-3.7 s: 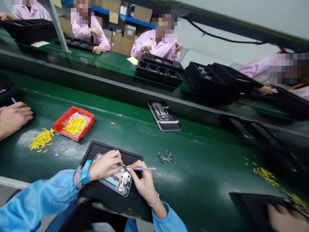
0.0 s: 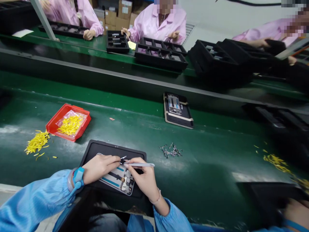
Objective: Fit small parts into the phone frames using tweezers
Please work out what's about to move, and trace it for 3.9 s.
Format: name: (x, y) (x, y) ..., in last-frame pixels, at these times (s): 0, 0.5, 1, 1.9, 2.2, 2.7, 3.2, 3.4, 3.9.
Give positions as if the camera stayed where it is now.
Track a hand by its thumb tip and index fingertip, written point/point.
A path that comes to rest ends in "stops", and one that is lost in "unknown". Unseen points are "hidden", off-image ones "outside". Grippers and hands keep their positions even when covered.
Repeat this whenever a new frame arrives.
silver tweezers: (140, 165) (140, 166) (140, 169) (140, 165) (145, 168) (135, 170) (136, 170) (134, 170) (153, 161)
left hand: (116, 165)/(119, 165) (115, 167)/(120, 165) (112, 165)/(118, 166) (115, 164)/(118, 164) (114, 163)/(119, 163) (116, 162)/(119, 164) (115, 164)/(119, 164) (115, 164)/(120, 164) (118, 161)/(121, 158)
right hand: (127, 164)/(126, 165) (127, 164)/(125, 166) (127, 165)/(124, 167) (127, 164)/(126, 165) (131, 165)/(130, 167) (130, 168)/(125, 168) (131, 169)/(126, 167) (130, 169)/(124, 168) (144, 160)/(144, 158)

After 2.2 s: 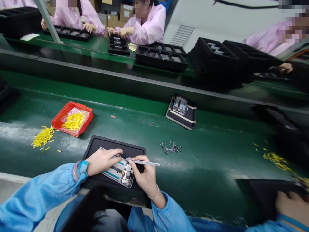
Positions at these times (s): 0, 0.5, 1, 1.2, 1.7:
silver tweezers: (145, 163) (135, 164) (136, 164) (134, 164) (152, 155)
right hand: (131, 160)/(131, 162) (130, 162)/(125, 163) (131, 163)/(126, 162) (130, 163)/(125, 162) (144, 155)/(144, 153)

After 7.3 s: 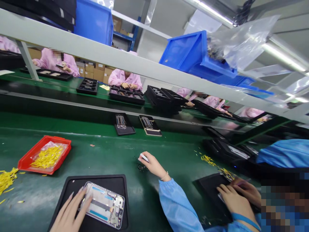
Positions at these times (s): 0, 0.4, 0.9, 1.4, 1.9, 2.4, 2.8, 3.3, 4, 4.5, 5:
silver tweezers: (144, 158) (114, 185) (99, 172) (84, 169) (68, 139) (68, 153) (69, 149) (98, 149) (120, 189) (107, 207) (106, 203)
small part with yellow tab: hidden (107, 172) (92, 162) hidden hidden hidden hidden (79, 150) hidden hidden hidden
left hand: (89, 221)/(93, 195) (106, 170)/(106, 179) (90, 166)/(94, 166) (74, 164)/(81, 163) (45, 160)/(52, 161) (58, 160)/(63, 160) (50, 156)/(58, 149) (68, 153)/(69, 150) (97, 170)/(94, 171) (94, 206)/(97, 211) (94, 207)/(98, 211)
right hand: (139, 159)/(139, 161) (115, 175)/(107, 173) (96, 164)/(91, 164) (82, 161)/(77, 161) (64, 143)/(64, 145) (67, 155)/(63, 158) (70, 152)/(66, 154) (84, 150)/(86, 153) (108, 204)/(111, 187) (107, 225)/(105, 192) (107, 208)/(108, 185)

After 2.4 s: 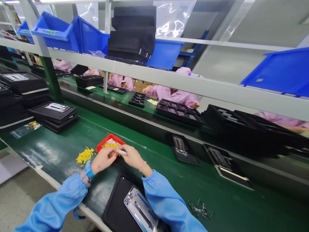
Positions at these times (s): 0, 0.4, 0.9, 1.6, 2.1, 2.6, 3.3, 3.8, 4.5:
silver tweezers: (121, 152) (123, 150) (148, 161) (164, 216) (146, 227) (147, 221) (176, 203) (171, 211) (168, 213)
silver phone frame with blue strips: (141, 211) (141, 211) (141, 211) (144, 219) (140, 214) (140, 216) (138, 218) stops
left hand: (115, 154)/(117, 156) (110, 149)/(114, 145) (124, 153)/(124, 150) (147, 181)/(142, 179) (136, 214)/(138, 222) (135, 215)/(138, 223) (143, 205)/(142, 210) stops
right hand: (120, 153)/(117, 154) (122, 152)/(120, 153) (137, 156)/(136, 159) (150, 224)/(154, 207) outside/(144, 208) (149, 227)/(149, 203) (167, 204)/(168, 203) (160, 210)/(164, 210) (159, 210)/(162, 212)

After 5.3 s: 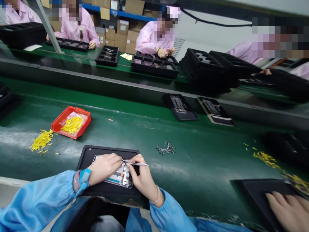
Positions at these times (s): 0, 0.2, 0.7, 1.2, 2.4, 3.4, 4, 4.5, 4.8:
silver tweezers: (137, 164) (150, 165) (139, 159) (137, 161) (138, 159) (134, 161) stops
left hand: (120, 165)/(121, 165) (122, 165)/(122, 164) (116, 163)/(119, 163) (115, 161)/(117, 164) (115, 161)/(117, 164) (111, 164)/(116, 166) stops
right hand: (131, 163)/(130, 165) (137, 162)/(140, 162) (129, 160)/(133, 158) (128, 162)/(131, 160) (128, 161)/(132, 159) (125, 162)/(125, 162) (126, 163)/(126, 161) (126, 162)/(124, 165) (126, 162)/(125, 161)

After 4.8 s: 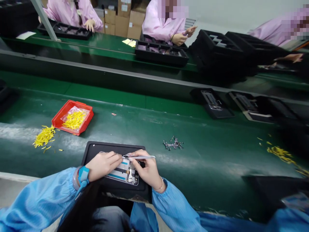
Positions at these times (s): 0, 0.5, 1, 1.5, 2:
left hand: (116, 162)/(121, 160) (116, 160)/(121, 159) (118, 160)/(120, 160) (119, 157)/(120, 156) (119, 155)/(123, 157)

